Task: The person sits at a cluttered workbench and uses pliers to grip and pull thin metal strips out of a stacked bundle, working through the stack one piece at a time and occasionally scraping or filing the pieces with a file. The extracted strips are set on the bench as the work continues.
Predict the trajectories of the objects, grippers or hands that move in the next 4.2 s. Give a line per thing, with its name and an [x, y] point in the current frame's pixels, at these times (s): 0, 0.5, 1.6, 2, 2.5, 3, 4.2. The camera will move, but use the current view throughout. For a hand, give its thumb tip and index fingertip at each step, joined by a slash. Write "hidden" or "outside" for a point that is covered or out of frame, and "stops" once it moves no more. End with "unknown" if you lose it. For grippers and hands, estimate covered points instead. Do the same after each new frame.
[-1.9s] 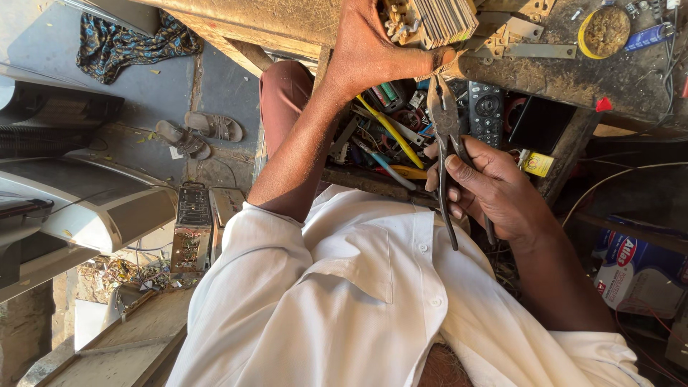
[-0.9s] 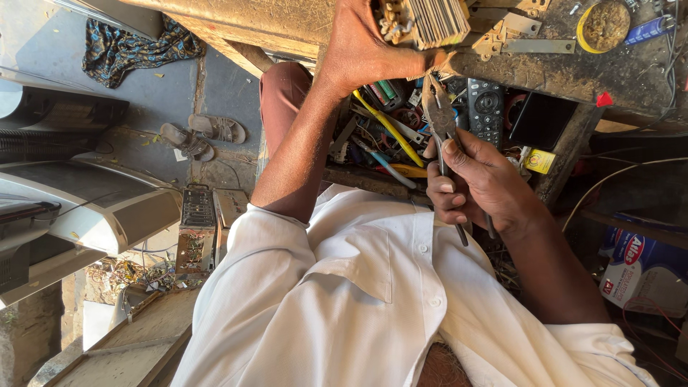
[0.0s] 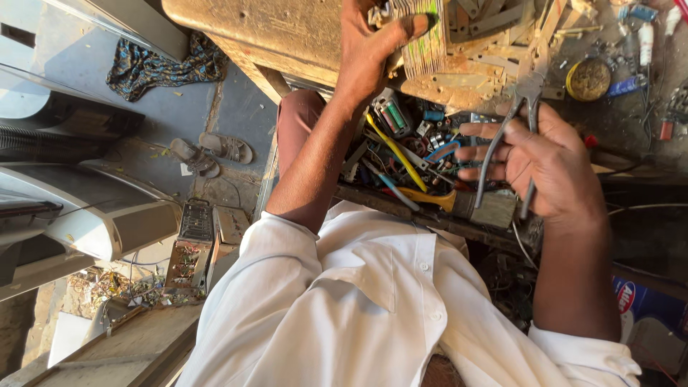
metal pliers with dark handles: [528, 88] [501, 128] [467, 120] [487, 114] [629, 246] [471, 113] [610, 268]
transformer core of stacked metal strips: [419, 38] [427, 44] [439, 34] [444, 34] [443, 42] [446, 42] [441, 54]
left hand: [416, 26]/outside [424, 39]/outside [433, 12]/outside [435, 9]/outside [438, 18]/outside [434, 20]/outside [442, 30]/outside
right hand: [515, 128]/[498, 116] [482, 192]/[491, 153] [467, 147]/[489, 138] [478, 143]/[502, 148] [520, 157]/[541, 162] [477, 146]/[487, 154] [507, 159]/[520, 169]

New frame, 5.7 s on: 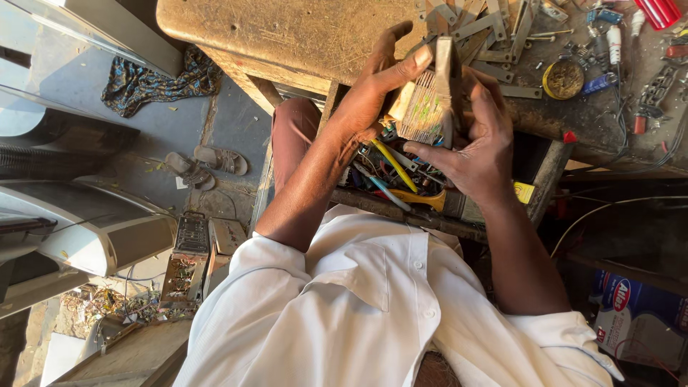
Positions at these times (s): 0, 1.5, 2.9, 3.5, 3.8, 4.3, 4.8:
metal pliers with dark handles: [454, 84] [527, 127] [499, 123] [490, 138] [450, 135] [440, 117] [432, 117]
transformer core of stacked metal strips: [426, 102] [413, 54] [401, 50] [387, 55] [380, 47] [405, 31] [409, 38]
left hand: [418, 59]/[413, 23] [413, 77]/outside [391, 67]/outside [367, 47]/outside [374, 31]/[379, 20] outside/[423, 2] [416, 3]/[424, 11]
right hand: [407, 143]/[453, 70] [471, 186]/[526, 143] [471, 165]/[500, 146] [474, 191]/[472, 160] [451, 180]/[438, 160] [448, 164]/[431, 146] [443, 162]/[424, 144]

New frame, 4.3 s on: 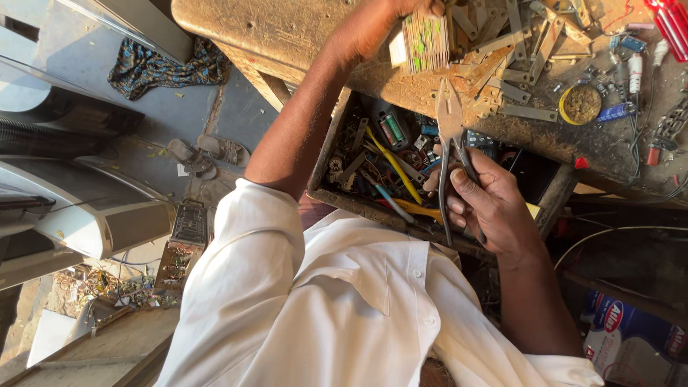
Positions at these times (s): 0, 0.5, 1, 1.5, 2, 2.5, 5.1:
metal pliers with dark handles: [451, 127] [445, 126] [447, 127] [444, 126] [447, 134] [446, 129] [504, 124]
transformer core of stacked metal strips: [424, 39] [426, 46] [429, 48] [425, 47] [426, 39] [434, 50] [430, 28]
left hand: [435, 7]/[443, 11] [437, 11]/[443, 20] [443, 10]/[446, 17] [443, 15]/[446, 19] [424, 7]/[432, 16] [437, 17]/[443, 26] [440, 22]/[420, 10]
right hand: [457, 174]/[440, 154] [452, 171]/[434, 152] [457, 169]/[438, 153] [453, 160]/[429, 156] [454, 169]/[435, 160] [453, 170]/[431, 159] [485, 161]/[476, 147]

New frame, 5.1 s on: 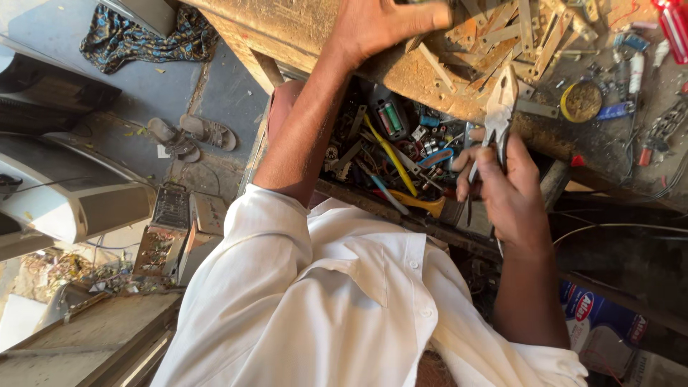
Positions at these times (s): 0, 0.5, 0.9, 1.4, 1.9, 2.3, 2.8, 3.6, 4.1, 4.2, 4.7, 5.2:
metal pliers with dark handles: [498, 116] [484, 50] [517, 88] [501, 93] [465, 95] [464, 96] [464, 92] [468, 109] [475, 117] [491, 101] [589, 157] [516, 173]
transformer core of stacked metal strips: [428, 13] [431, 7] [434, 2] outside [443, 0] [442, 10] [439, 6] [435, 5] outside outside [440, 20] [448, 21]
thin metal strip: [435, 67] [439, 76] [447, 93] hidden hidden hidden hidden hidden hidden hidden hidden hidden
right hand: [478, 152]/[470, 138] [443, 96]/[478, 75] [464, 111]/[500, 97] [495, 123]/[482, 107] [473, 137]/[451, 129] [474, 137]/[452, 130] [483, 129]/[454, 125] [478, 137]/[449, 140] [464, 173]/[470, 135] [468, 166]/[487, 131] [505, 163]/[546, 147] [480, 161]/[546, 136]

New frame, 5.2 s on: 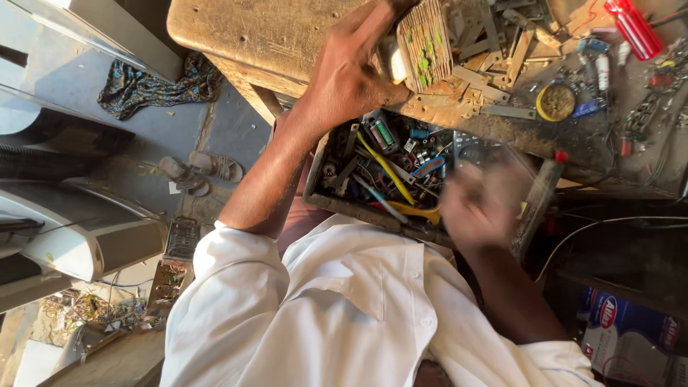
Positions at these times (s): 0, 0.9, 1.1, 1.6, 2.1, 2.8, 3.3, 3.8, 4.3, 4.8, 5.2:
metal pliers with dark handles: [503, 177] [503, 155] [551, 216] [468, 165] [435, 148] [433, 147] [438, 151] [435, 123] stops
transformer core of stacked metal strips: [423, 45] [413, 45] [420, 48] [401, 27] [406, 56] [410, 36] [402, 34] [403, 41] [409, 46] stops
left hand: [400, 81]/[409, 3] [395, 82]/[402, 5] [397, 83]/[401, 9] [413, 77]/outside [415, 86]/[405, 33] [419, 29]/[410, 19] [401, 20]/outside [410, 80]/outside [415, 80]/[383, 1] stops
right hand: [468, 169]/[526, 139] [471, 168]/[494, 166] [489, 187]/[515, 173] [458, 198]/[454, 171] [439, 189]/[424, 178] [441, 189]/[425, 174] [445, 189]/[428, 174] [441, 167]/[425, 156] [448, 159]/[425, 148] [453, 158]/[425, 153] [452, 151]/[419, 153]

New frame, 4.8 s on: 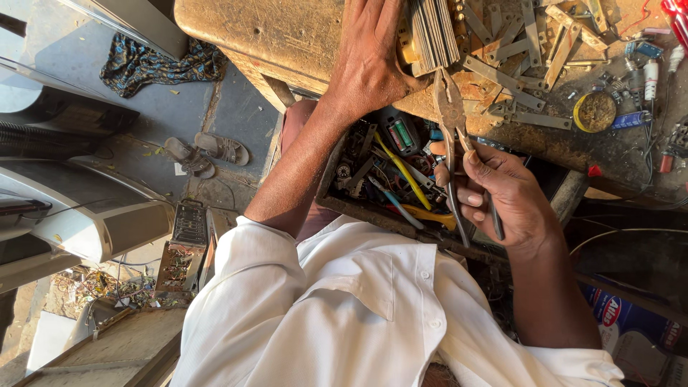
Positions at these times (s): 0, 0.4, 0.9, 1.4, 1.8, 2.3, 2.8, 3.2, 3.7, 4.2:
metal pliers with dark handles: [450, 116] [449, 117] [579, 137] [532, 52] [598, 19] [614, 35] [447, 128] [444, 127] [444, 126] [554, 146]
transformer core of stacked metal strips: [432, 34] [429, 35] [427, 34] [425, 31] [437, 49] [429, 31] [423, 43] [422, 45] [423, 44] [422, 37]
left hand: [432, 69]/outside [429, 67]/outside [419, 65]/outside [423, 70]/outside [421, 60]/outside [434, 68]/outside [429, 79]/outside [427, 79]/outside [426, 74]/outside [405, 66]/outside
right hand: [470, 157]/[440, 148] [471, 149]/[434, 149] [560, 178]/[516, 176] [446, 107]/[484, 84] [501, 67]/[544, 50] [553, 78]/[560, 63] [453, 168]/[434, 164] [452, 165]/[432, 162] [452, 158]/[430, 160] [556, 182]/[518, 185]

